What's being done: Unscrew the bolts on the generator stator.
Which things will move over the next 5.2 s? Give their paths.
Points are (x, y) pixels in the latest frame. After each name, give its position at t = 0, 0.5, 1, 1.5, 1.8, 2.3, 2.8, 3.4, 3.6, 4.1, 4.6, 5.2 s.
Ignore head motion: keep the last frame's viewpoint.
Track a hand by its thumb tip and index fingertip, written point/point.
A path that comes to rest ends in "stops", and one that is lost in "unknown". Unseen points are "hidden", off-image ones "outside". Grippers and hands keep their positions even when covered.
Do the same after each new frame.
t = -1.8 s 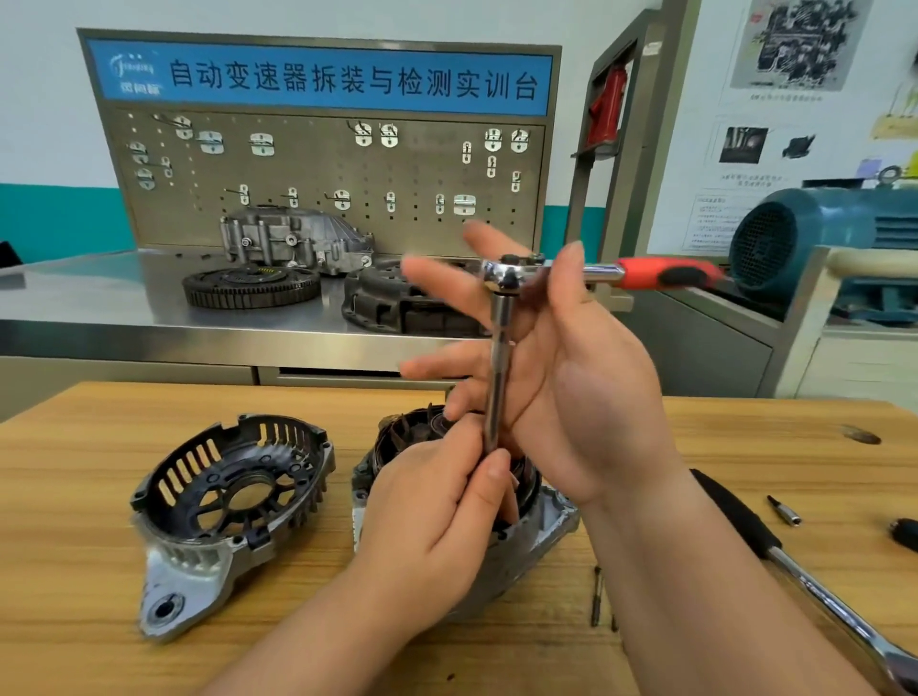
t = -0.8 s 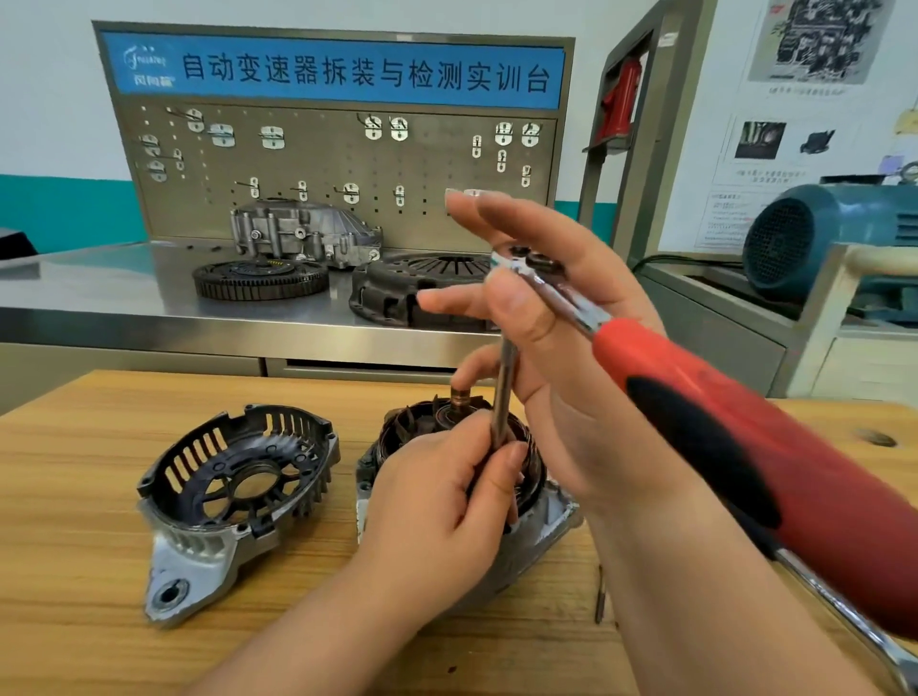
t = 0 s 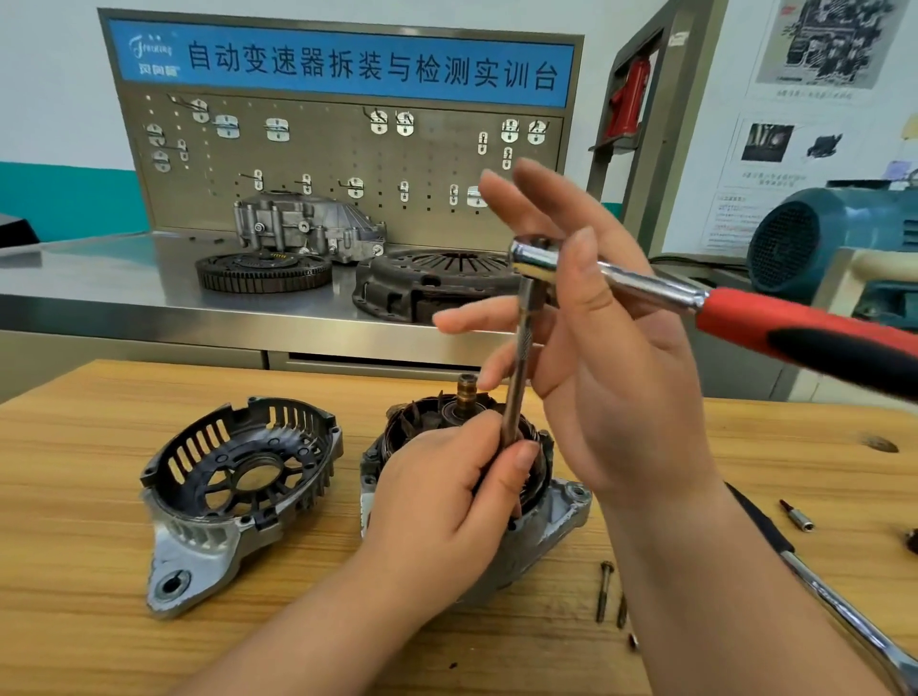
red-handled ratchet wrench with socket extension: (653, 290) (649, 289) (575, 257) (592, 262) (658, 285) (583, 254) (587, 256) (589, 258) (593, 256) (646, 267) (651, 285) (647, 308)
right hand: (563, 211)/(512, 166) (485, 261)/(449, 244) (592, 227)/(456, 229) (613, 221)/(479, 204) (544, 225)/(526, 156) (603, 219)/(477, 192) (611, 224)/(477, 201) (610, 230)/(478, 206) (615, 226)/(468, 226) (614, 232)/(505, 184) (586, 234)/(532, 148) (511, 238)/(470, 200)

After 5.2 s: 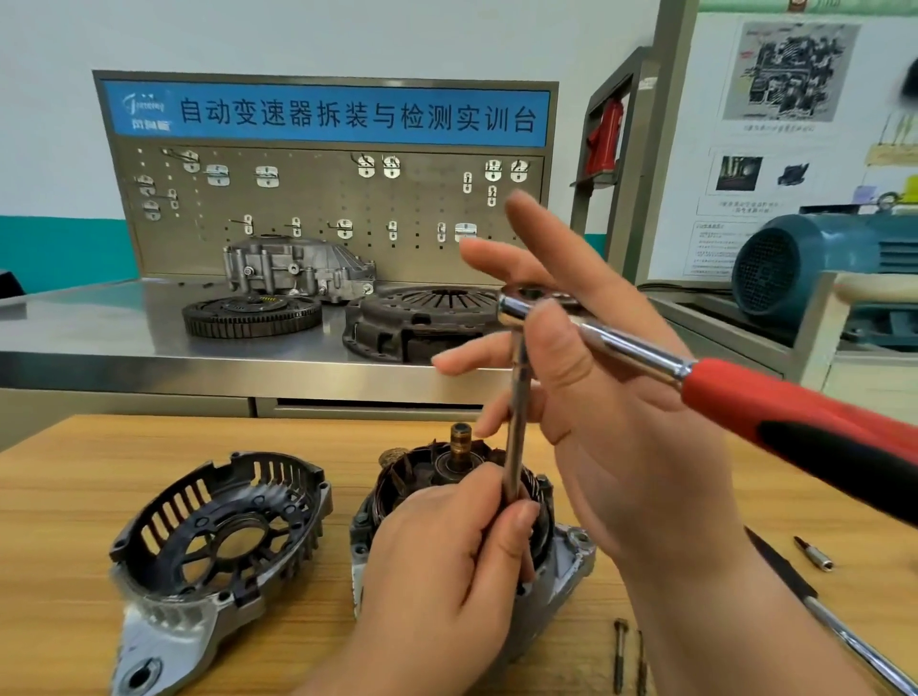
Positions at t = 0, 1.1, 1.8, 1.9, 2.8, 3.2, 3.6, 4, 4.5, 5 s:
red-handled ratchet wrench with socket extension: (645, 357) (616, 293) (621, 299) (646, 328) (651, 319) (638, 308) (635, 304) (639, 345) (643, 330) (576, 298)
right hand: (498, 293)/(455, 252) (596, 287)/(459, 256) (568, 270)/(478, 244) (534, 283)/(502, 211) (582, 285)/(507, 218) (533, 278)/(490, 239) (612, 270)/(477, 248) (529, 286)/(524, 184) (452, 310)/(420, 272) (610, 282)/(478, 233)

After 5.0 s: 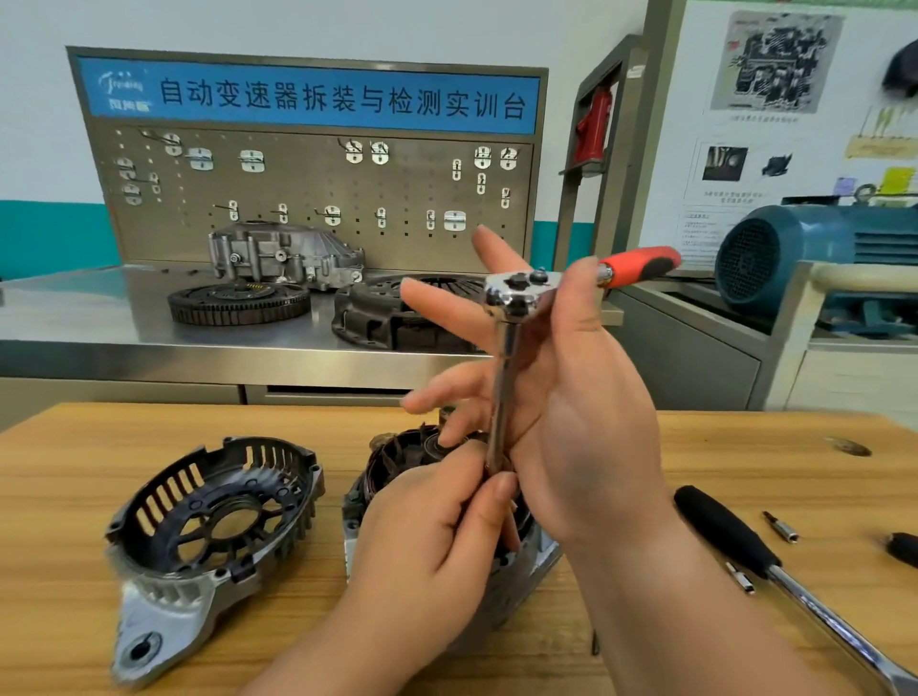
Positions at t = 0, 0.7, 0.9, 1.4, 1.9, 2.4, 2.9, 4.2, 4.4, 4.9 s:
red-handled ratchet wrench with socket extension: (555, 284) (602, 282) (603, 336) (592, 273) (561, 283) (621, 297) (612, 312) (623, 296) (624, 309) (615, 293)
left hand: (509, 466)/(518, 498) (513, 477)/(516, 506) (519, 473)/(516, 495) (515, 471)/(521, 493) (509, 467)/(512, 509) (515, 464)/(513, 496) (515, 472)/(507, 496) (510, 470)/(518, 481) (511, 466)/(518, 492) (509, 458)/(522, 479)
right hand: (583, 269)/(463, 222) (573, 260)/(452, 232) (441, 255)/(384, 262) (561, 272)/(461, 247) (583, 268)/(445, 260) (540, 283)/(497, 205) (495, 291)/(499, 214) (541, 266)/(504, 216) (531, 262)/(515, 203) (530, 275)/(497, 211)

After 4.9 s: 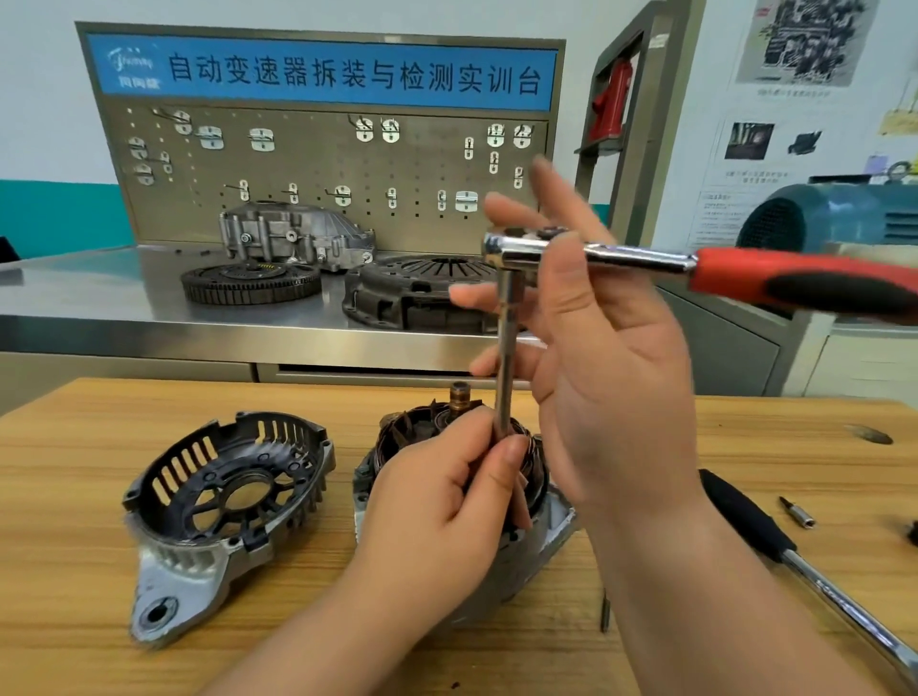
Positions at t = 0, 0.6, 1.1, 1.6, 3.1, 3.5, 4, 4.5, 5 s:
red-handled ratchet wrench with socket extension: (638, 258) (597, 234) (577, 249) (644, 258) (632, 253) (642, 281) (635, 243) (635, 249) (647, 264)
right hand: (550, 233)/(515, 168) (560, 242)/(484, 209) (591, 226)/(467, 223) (561, 223)/(507, 176) (593, 218)/(481, 208) (522, 232)/(483, 191) (591, 219)/(484, 213) (606, 218)/(476, 226) (574, 218)/(504, 159)

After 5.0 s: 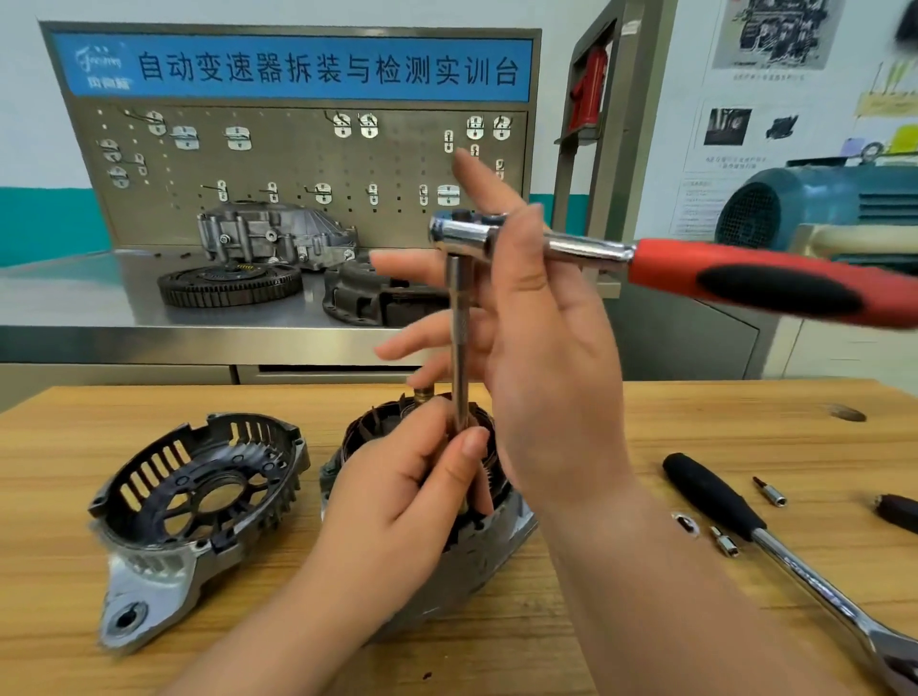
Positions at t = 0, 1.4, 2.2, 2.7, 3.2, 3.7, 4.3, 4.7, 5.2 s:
red-handled ratchet wrench with socket extension: (585, 250) (574, 249) (594, 247) (582, 243) (563, 230) (571, 238) (550, 249) (545, 222) (528, 237)
right hand: (501, 205)/(437, 148) (467, 222)/(458, 132) (498, 212)/(436, 160) (543, 204)/(457, 176) (503, 200)/(449, 189) (488, 215)/(480, 135) (459, 219)/(459, 124) (466, 213)/(431, 188) (554, 198)/(417, 186)

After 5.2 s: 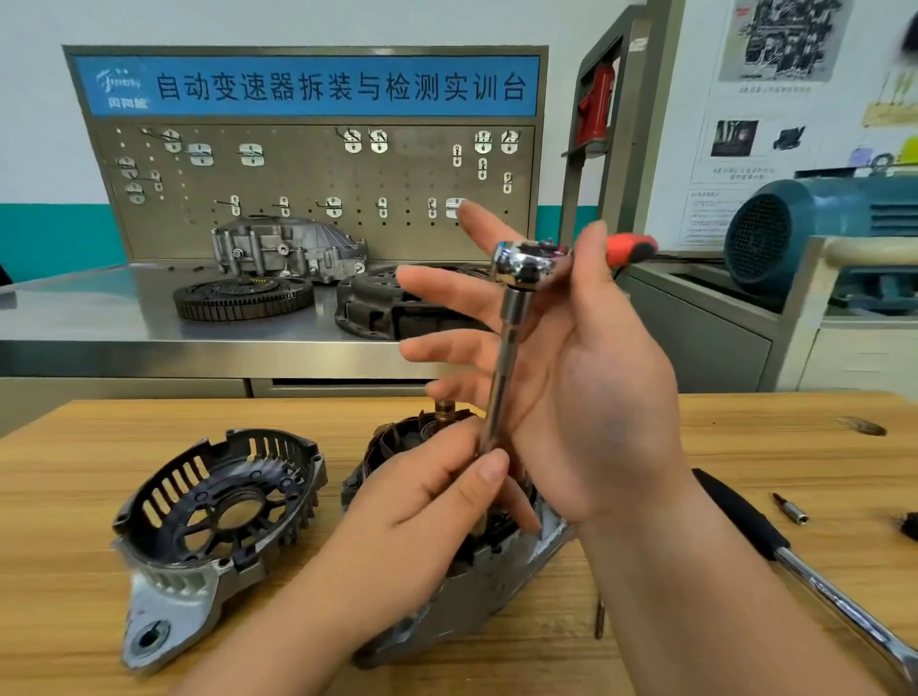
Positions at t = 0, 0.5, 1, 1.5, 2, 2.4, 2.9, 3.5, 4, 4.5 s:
red-handled ratchet wrench with socket extension: (556, 261) (599, 262) (593, 274) (597, 269) (563, 240) (590, 260) (590, 271) (585, 281) (578, 241) (557, 256)
left hand: (505, 447)/(528, 468) (507, 440)/(518, 473) (508, 444)/(520, 459) (505, 445)/(519, 449) (506, 437)/(523, 449) (503, 441)/(513, 482) (518, 441)/(513, 456) (517, 436)/(519, 465) (508, 440)/(517, 470) (502, 437)/(530, 450)
right hand: (584, 226)/(447, 212) (562, 231)/(470, 201) (509, 240)/(491, 153) (500, 256)/(480, 175) (519, 239)/(461, 225) (552, 230)/(476, 211) (506, 241)/(482, 180) (488, 254)/(490, 166) (528, 240)/(453, 227) (568, 230)/(454, 260)

